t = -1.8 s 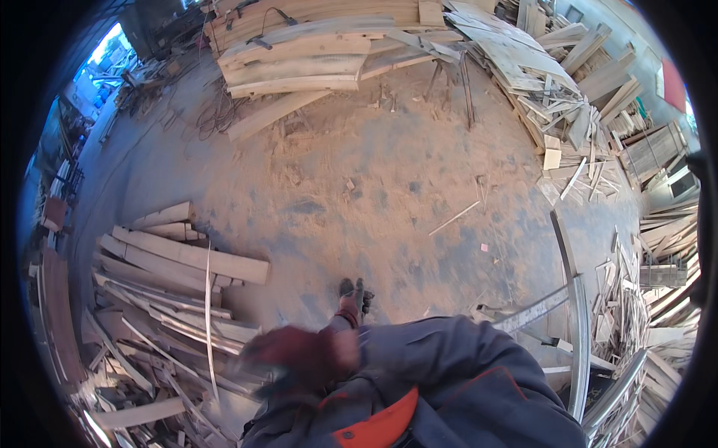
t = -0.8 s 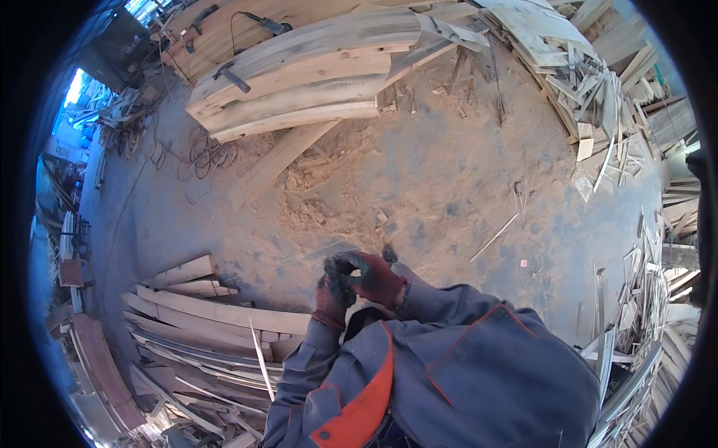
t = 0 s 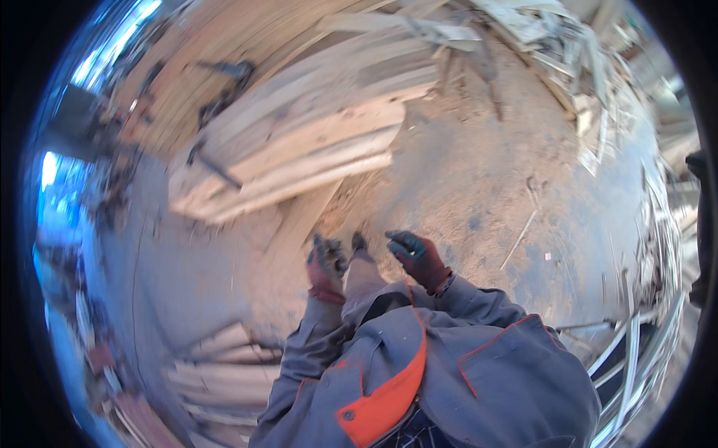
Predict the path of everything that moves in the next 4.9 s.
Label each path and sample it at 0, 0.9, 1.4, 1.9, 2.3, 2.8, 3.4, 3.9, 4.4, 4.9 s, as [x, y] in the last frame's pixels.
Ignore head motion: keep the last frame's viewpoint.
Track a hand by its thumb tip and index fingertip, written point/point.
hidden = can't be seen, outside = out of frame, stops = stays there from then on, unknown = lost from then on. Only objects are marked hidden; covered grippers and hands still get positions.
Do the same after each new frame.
short thick wooden peg: hidden hidden hidden hidden hidden hidden hidden [325, 136] [363, 144] [381, 118]
small thin wooden peg: [389, 234] [397, 180] hidden hidden hidden hidden hidden hidden hidden hidden
left hand: [313, 234]/[334, 244] [300, 104]/[315, 119] [331, 84]/[345, 102] [327, 85]/[328, 80] [335, 74]/[338, 72] [335, 77]/[335, 72] [347, 83]/[356, 88] [343, 125]/[343, 137] [347, 67]/[353, 65] [346, 70]/[348, 65]
right hand: [392, 249]/[390, 236] [391, 191]/[393, 183] [422, 141]/[420, 136] [354, 134]/[360, 131] [354, 116]/[361, 117] [386, 95]/[374, 98] [362, 131]/[371, 123] [334, 142]/[339, 138] [359, 151]/[363, 150] [377, 124]/[379, 124]

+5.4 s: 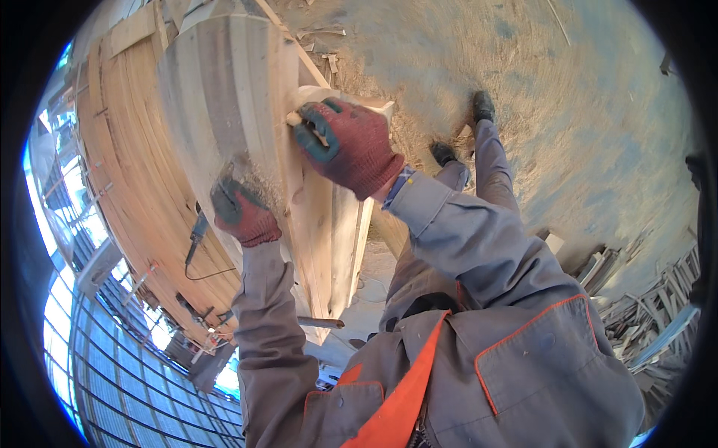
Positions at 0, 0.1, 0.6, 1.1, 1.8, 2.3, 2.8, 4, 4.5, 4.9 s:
short thick wooden peg: [295, 118] [296, 118] [304, 114] [303, 122] [385, 213] [431, 267] hidden hidden [344, 390] [313, 367]
left hand: [235, 183]/[225, 176] [235, 183]/[228, 177] [250, 178]/[239, 173] [245, 175]/[240, 171] [245, 163]/[244, 161] [423, 285]/[424, 276] [477, 340]/[483, 339] [403, 400]/[406, 398] [338, 391]/[342, 388] [299, 374]/[303, 372]
right hand: [301, 129]/[310, 120] [302, 127]/[311, 117] [307, 125]/[320, 121] [307, 114]/[310, 130] [320, 105]/[318, 105] [443, 266]/[437, 266] [488, 346]/[479, 345] [406, 404]/[402, 403] [347, 392]/[346, 389] [318, 369]/[317, 369]

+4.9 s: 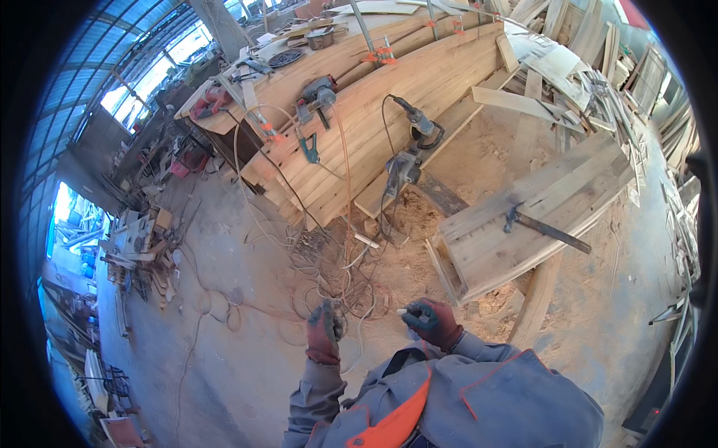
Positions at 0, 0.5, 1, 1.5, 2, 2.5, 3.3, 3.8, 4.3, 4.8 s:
can of white glue with brush: [321, 39] [321, 39] [321, 39] [318, 39] [317, 46] [363, 44] [603, 239] [631, 269] [644, 310] [649, 280]
short thick wooden peg: [402, 311] [461, 230] [478, 245] [461, 234] [455, 233] [466, 325] [514, 446] [609, 410] [639, 342] [654, 276]
left hand: [325, 301]/[334, 308] [294, 93]/[307, 102] [313, 38]/[319, 43] [336, 36]/[340, 43] [324, 37]/[327, 43] [335, 39]/[338, 49] [592, 227]/[591, 230] [624, 271]/[620, 278] [641, 317]/[636, 324] [650, 289]/[645, 292]
right hand: [407, 322]/[410, 318] [461, 237]/[465, 234] [477, 245]/[479, 249] [451, 237]/[460, 239] [450, 236]/[455, 240] [455, 328]/[462, 331] outside [606, 414]/[609, 411] [652, 314]/[651, 311] [658, 279]/[658, 277]

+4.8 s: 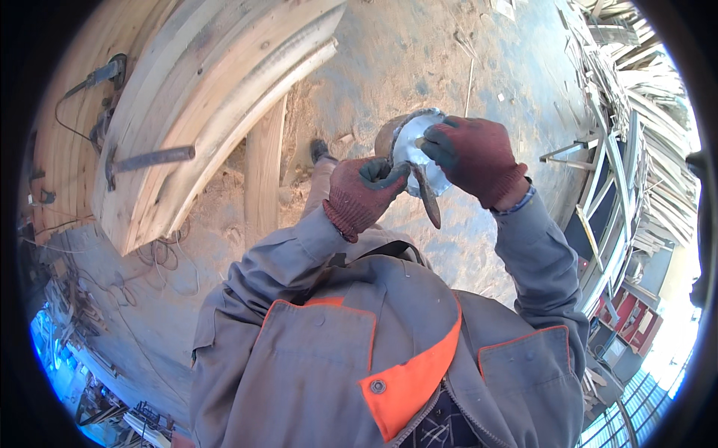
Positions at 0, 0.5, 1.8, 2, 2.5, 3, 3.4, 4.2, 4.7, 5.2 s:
can of white glue with brush: [413, 149] [376, 38] [351, 4] [346, 7] [328, 10] [291, 0] [209, 22] [200, 23] stops
short thick wooden peg: [421, 142] outside outside outside outside outside outside outside stops
left hand: [406, 175]/[399, 176] [365, 69]/[360, 78] [363, 34]/[354, 38] [359, 41]/[349, 41] [331, 41]/[326, 45] [270, 30]/[278, 35] [191, 48]/[196, 58] [161, 89]/[164, 99] stops
right hand: [439, 149]/[441, 143] [411, 23]/[403, 14] [377, 1]/outside [381, 13]/[368, 7] outside outside outside outside outside outside

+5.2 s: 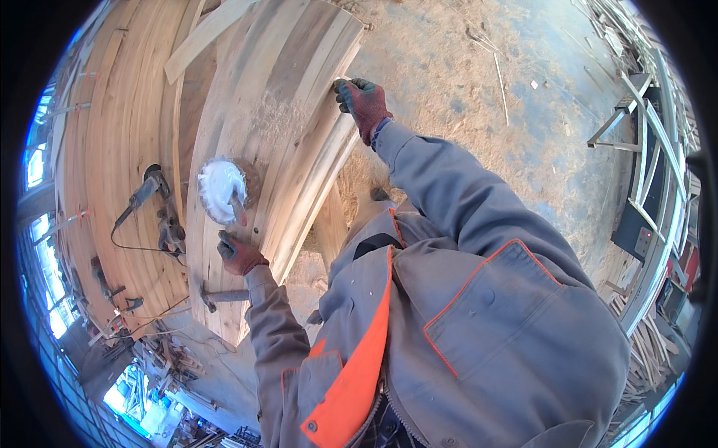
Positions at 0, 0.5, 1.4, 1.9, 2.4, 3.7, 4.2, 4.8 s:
claw hammer with wooden handle: [224, 297] [232, 297] [224, 314] [407, 135] [379, 130] [365, 134] [349, 121] [346, 122]
left hand: [226, 233]/[229, 238] [242, 292]/[249, 286] [243, 305]/[251, 298] [346, 234]/[335, 224] [299, 56]/[290, 45] [297, 61]/[284, 46] [296, 59]/[283, 45] [297, 59]/[289, 46]
right hand: [338, 82]/[335, 88] [358, 73]/[339, 86] [371, 89]/[355, 101] [378, 147]/[366, 132] [362, 137]/[347, 141] [344, 136]/[340, 131] [333, 136]/[331, 131] [335, 135]/[335, 131]

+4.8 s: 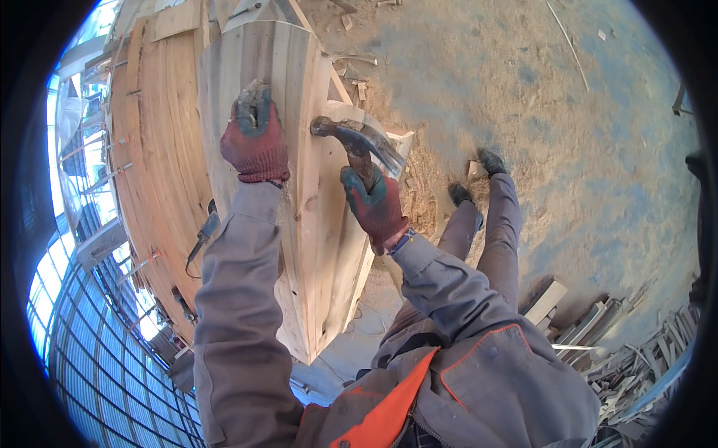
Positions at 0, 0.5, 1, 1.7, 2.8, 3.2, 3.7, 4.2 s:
claw hammer with wooden handle: [361, 165] [363, 167] [394, 195] [292, 179] [297, 185] stops
small thin wooden peg: hidden hidden hidden hidden hidden [434, 323] [434, 296] [431, 252]
left hand: [271, 103]/[254, 91] [272, 101]/[251, 92] [278, 97]/[261, 85] [372, 302]/[387, 286] [359, 299]/[394, 259] [368, 327]/[424, 296] [385, 355]/[440, 336] [399, 270]/[450, 248]
right hand: [351, 184]/[353, 175] [352, 186]/[353, 176] [384, 214]/[383, 203] [325, 214]/[287, 172] [421, 336]/[393, 323] [418, 333]/[406, 326] [423, 345]/[388, 330] [451, 286]/[426, 253]

